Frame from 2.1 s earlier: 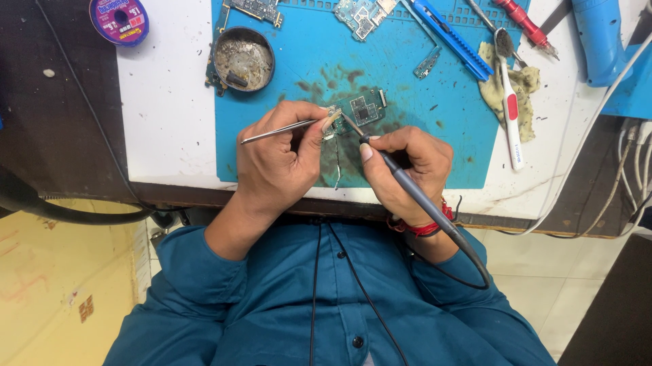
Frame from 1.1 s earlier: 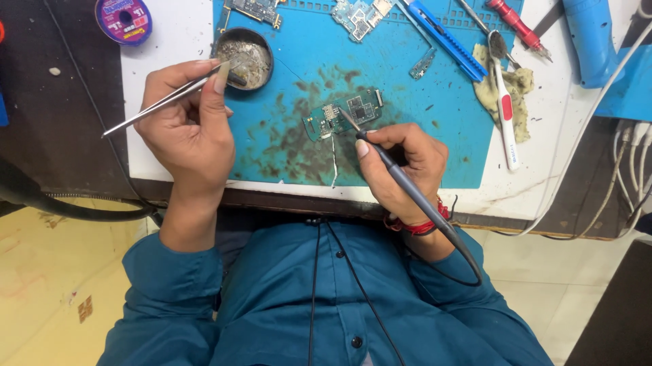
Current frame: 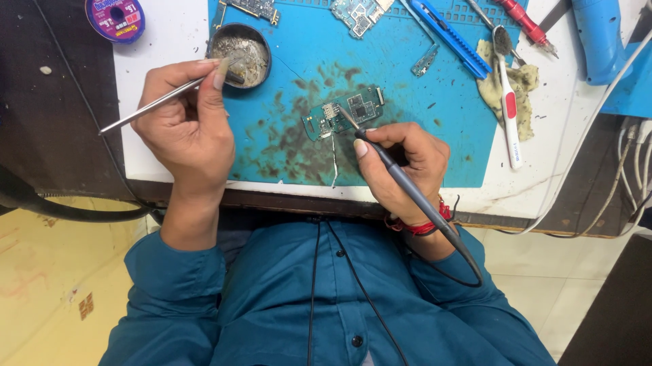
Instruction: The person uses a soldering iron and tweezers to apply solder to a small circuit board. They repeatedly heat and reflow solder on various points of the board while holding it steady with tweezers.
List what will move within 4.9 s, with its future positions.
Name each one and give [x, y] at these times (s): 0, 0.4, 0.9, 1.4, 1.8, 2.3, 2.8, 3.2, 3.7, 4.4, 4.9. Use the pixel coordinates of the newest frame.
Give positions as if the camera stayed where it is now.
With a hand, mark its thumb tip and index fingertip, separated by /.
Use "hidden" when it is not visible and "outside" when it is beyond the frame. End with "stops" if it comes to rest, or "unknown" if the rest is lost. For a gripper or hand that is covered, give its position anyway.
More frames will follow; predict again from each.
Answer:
metal tweezers: [168, 98] [170, 94] [176, 94] [247, 126] [280, 123] stops
left hand: [221, 69]/[213, 71] [222, 67]/[214, 69] [225, 69]/[218, 71] [294, 111]/[286, 103] [320, 113]/[312, 105] stops

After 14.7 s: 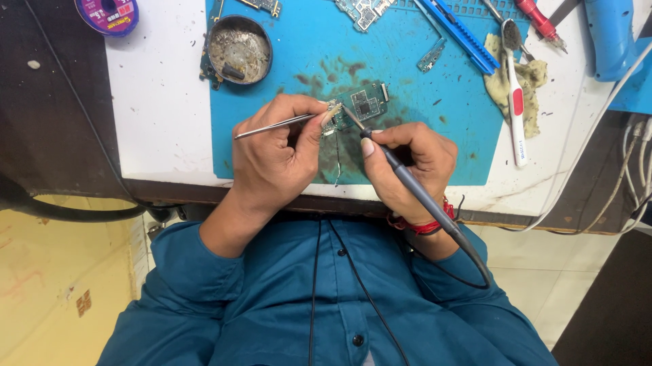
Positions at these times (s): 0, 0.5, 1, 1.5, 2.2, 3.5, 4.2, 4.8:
metal tweezers: [285, 122] [287, 122] [285, 123] [285, 122] [286, 122] [279, 101] [247, 138] [257, 129]
grey soldering iron: [405, 177] [405, 177] [409, 176] [406, 177] [406, 177] [384, 162] [368, 149] [368, 147]
small green circuit board with wire: [347, 109] [347, 109] [347, 109] [347, 109] [347, 109] [343, 109] [342, 104] [330, 104]
left hand: [325, 112]/[319, 109] [326, 113]/[319, 108] [326, 111]/[319, 107] [325, 112]/[319, 109] [326, 111]/[320, 108] [315, 109]/[308, 105] [281, 114]/[287, 92] [285, 114]/[282, 74]
right hand: [368, 140]/[379, 136] [368, 141]/[378, 137] [372, 140]/[383, 137] [368, 141]/[377, 139] [368, 141]/[378, 137] [359, 124]/[365, 107] [327, 142]/[359, 97] [354, 128]/[355, 98]

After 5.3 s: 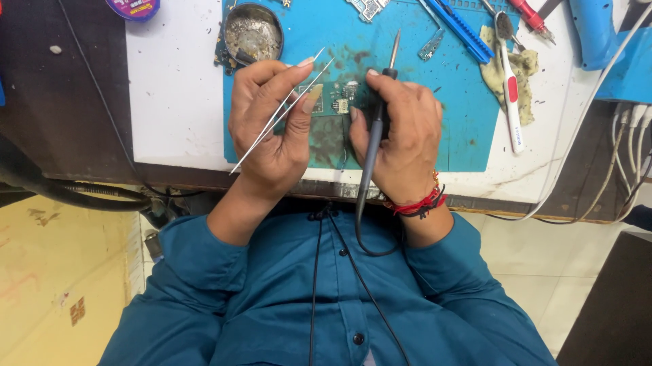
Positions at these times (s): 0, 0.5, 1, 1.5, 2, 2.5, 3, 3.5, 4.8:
grey soldering iron: [377, 129] [368, 130] [387, 128] [412, 169] [406, 166] stops
small green circuit board with wire: [328, 99] [328, 96] [328, 84] stops
left hand: [314, 95]/[307, 67] [308, 93]/[301, 75] [312, 91]/[307, 80] [323, 91]/[320, 89] [326, 91]/[324, 89] stops
right hand: [357, 112]/[373, 73] [355, 109]/[357, 76] [365, 98]/[384, 63] [375, 134]/[386, 124] [369, 131]/[381, 125] stops

